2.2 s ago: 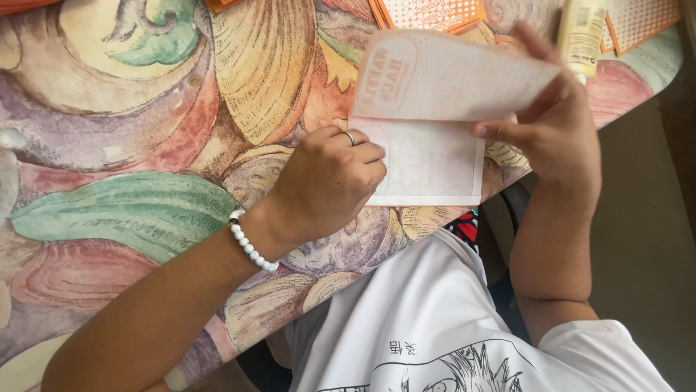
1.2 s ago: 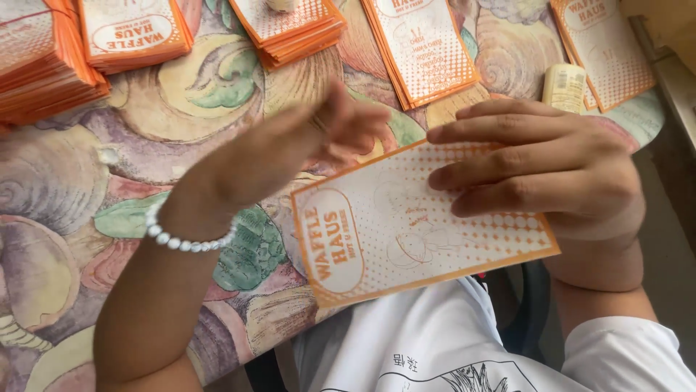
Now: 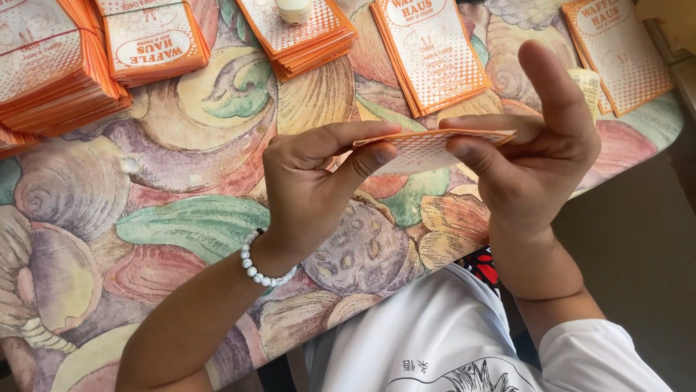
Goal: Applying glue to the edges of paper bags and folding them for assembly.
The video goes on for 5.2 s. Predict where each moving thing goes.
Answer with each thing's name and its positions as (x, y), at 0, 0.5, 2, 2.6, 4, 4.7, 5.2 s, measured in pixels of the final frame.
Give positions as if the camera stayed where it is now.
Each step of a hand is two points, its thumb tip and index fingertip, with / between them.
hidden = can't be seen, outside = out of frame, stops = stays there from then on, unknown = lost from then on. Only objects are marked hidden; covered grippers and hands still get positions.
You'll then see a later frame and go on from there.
orange and white Waffle Haus paper bag: (430, 148) (420, 162) (364, 143) (398, 132) (418, 144) (435, 190) (432, 196)
left hand: (390, 151)/(390, 128) (373, 140)/(382, 126) (309, 116)/(312, 81) (319, 99)/(315, 94) (343, 122)/(341, 121) (408, 243)/(405, 183) (396, 245)/(397, 189)
right hand: (452, 148)/(536, 54) (463, 147)/(480, 117) (406, 159)/(430, 61) (466, 132)/(529, 50) (496, 111)/(530, 66) (415, 189)/(409, 173) (451, 163)/(446, 151)

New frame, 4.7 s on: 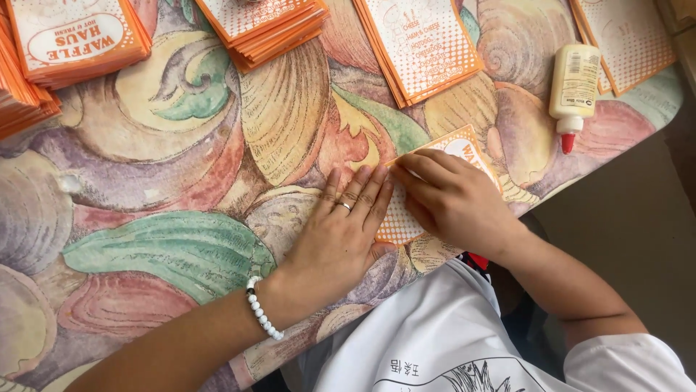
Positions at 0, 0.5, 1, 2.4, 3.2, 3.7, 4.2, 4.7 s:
orange and white Waffle Haus paper bag: (426, 187) (423, 193) (432, 190) (463, 186) (478, 188) (460, 126) (641, 35) (619, 6)
left hand: (398, 245)/(393, 180) (386, 248)/(384, 187) (382, 255)/(384, 190) (391, 217)/(376, 167) (372, 199)/(367, 196) (368, 181)/(367, 169) (392, 157)/(391, 148) (381, 163)/(389, 148)
right hand: (405, 188)/(398, 170) (443, 155)/(437, 142) (398, 187)/(392, 174) (545, 198)/(610, 155) (519, 204)/(592, 179) (507, 187)/(554, 115) (663, 35)/(683, 13) (618, 34)/(612, 18)

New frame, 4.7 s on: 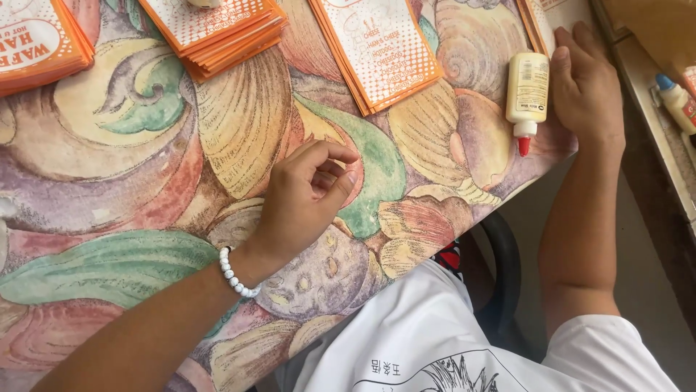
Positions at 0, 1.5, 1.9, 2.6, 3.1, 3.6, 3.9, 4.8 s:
orange and white Waffle Haus paper bag: (563, 22) (568, 51) stops
left hand: (349, 176)/(356, 161) (360, 155)/(366, 146) (359, 155)/(366, 148) stops
right hand: (564, 48)/(559, 32) (563, 83)/(577, 58) (577, 85)/(578, 59) (571, 72)/(589, 39) (556, 101)/(597, 55) (562, 98)/(550, 91) (571, 104)/(555, 96) (573, 103)/(555, 98)

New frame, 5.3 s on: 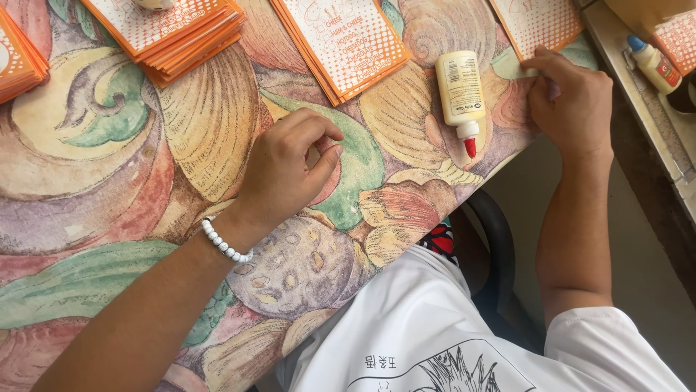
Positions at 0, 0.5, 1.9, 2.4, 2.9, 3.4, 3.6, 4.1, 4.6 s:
orange and white Waffle Haus paper bag: (537, 20) (509, 51) stops
orange and white Waffle Haus paper bag: (343, 35) (348, 34) (344, 88) (342, 107) (340, 122) (334, 134) stops
pale yellow glue bottle with red tip: (460, 93) (460, 93) (460, 93) (460, 93) (460, 93) (452, 85) (454, 87) (478, 184) (400, 237)
left hand: (333, 147)/(338, 143) (354, 110)/(345, 79) (367, 115)/(375, 116) (350, 121)/(366, 118) (322, 197)/(313, 186) (339, 220)/(359, 169) (340, 227)/(368, 167) (343, 231)/(379, 182) (344, 236)/(377, 179)
right hand: (547, 79)/(531, 62) (489, 48)/(493, 49) (381, 169)/(406, 121) (404, 144)/(420, 139) (428, 120)/(507, 76) (452, 120)/(467, 85) (451, 118)/(462, 91) (438, 201)/(476, 162) (361, 238)/(379, 219)

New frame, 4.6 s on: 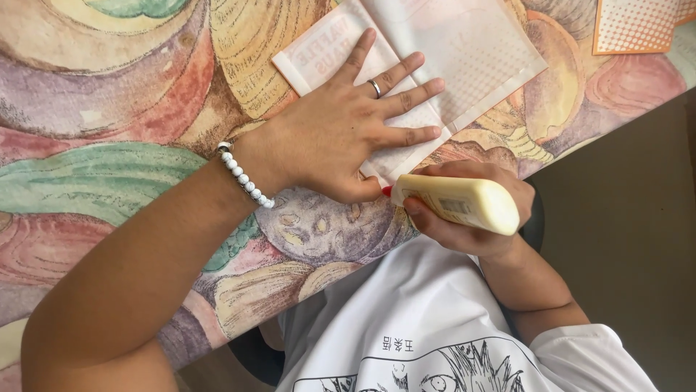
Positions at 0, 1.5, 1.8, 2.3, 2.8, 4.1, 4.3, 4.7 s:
orange and white Waffle Haus paper bag: (408, 65) (405, 66) (408, 66) (404, 66) (403, 66) (403, 67) (402, 66) (344, 100)
pale yellow glue bottle with red tip: (455, 201) (471, 195) (493, 175) (496, 179) (503, 176) (544, 145) (544, 145) (591, 86)
left hand: (390, 189)/(441, 131) (390, 184)/(443, 129) (388, 185)/(445, 128) (388, 184)/(444, 128) (385, 183)/(443, 127) (394, 184)/(442, 129) (383, 185)/(442, 129) (350, 175)/(404, 125)
right hand: (411, 194)/(438, 176) (433, 187)/(501, 177) (455, 168)/(501, 146) (467, 161)/(519, 145) (472, 157)/(525, 141) (504, 131)/(563, 118) (509, 128)/(566, 117) (603, 75)/(569, 64)

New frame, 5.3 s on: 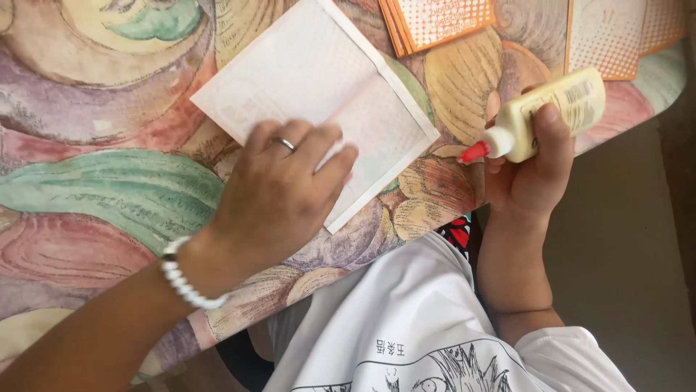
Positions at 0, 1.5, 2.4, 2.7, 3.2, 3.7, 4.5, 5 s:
orange and white Waffle Haus paper bag: (318, 118) (325, 107) stops
pale yellow glue bottle with red tip: (544, 115) (420, 222) (461, 191) (473, 187) (466, 184) (501, 153) (519, 141) (535, 135)
left hand: (349, 170)/(353, 149) (344, 209)/(354, 146) stops
right hand: (547, 109)/(520, 94) (391, 222)/(414, 191) (432, 180)/(471, 160) (440, 177)/(481, 164) (439, 168)/(482, 154) (469, 138)/(514, 130) (484, 124)/(529, 115) (500, 119)/(566, 115)

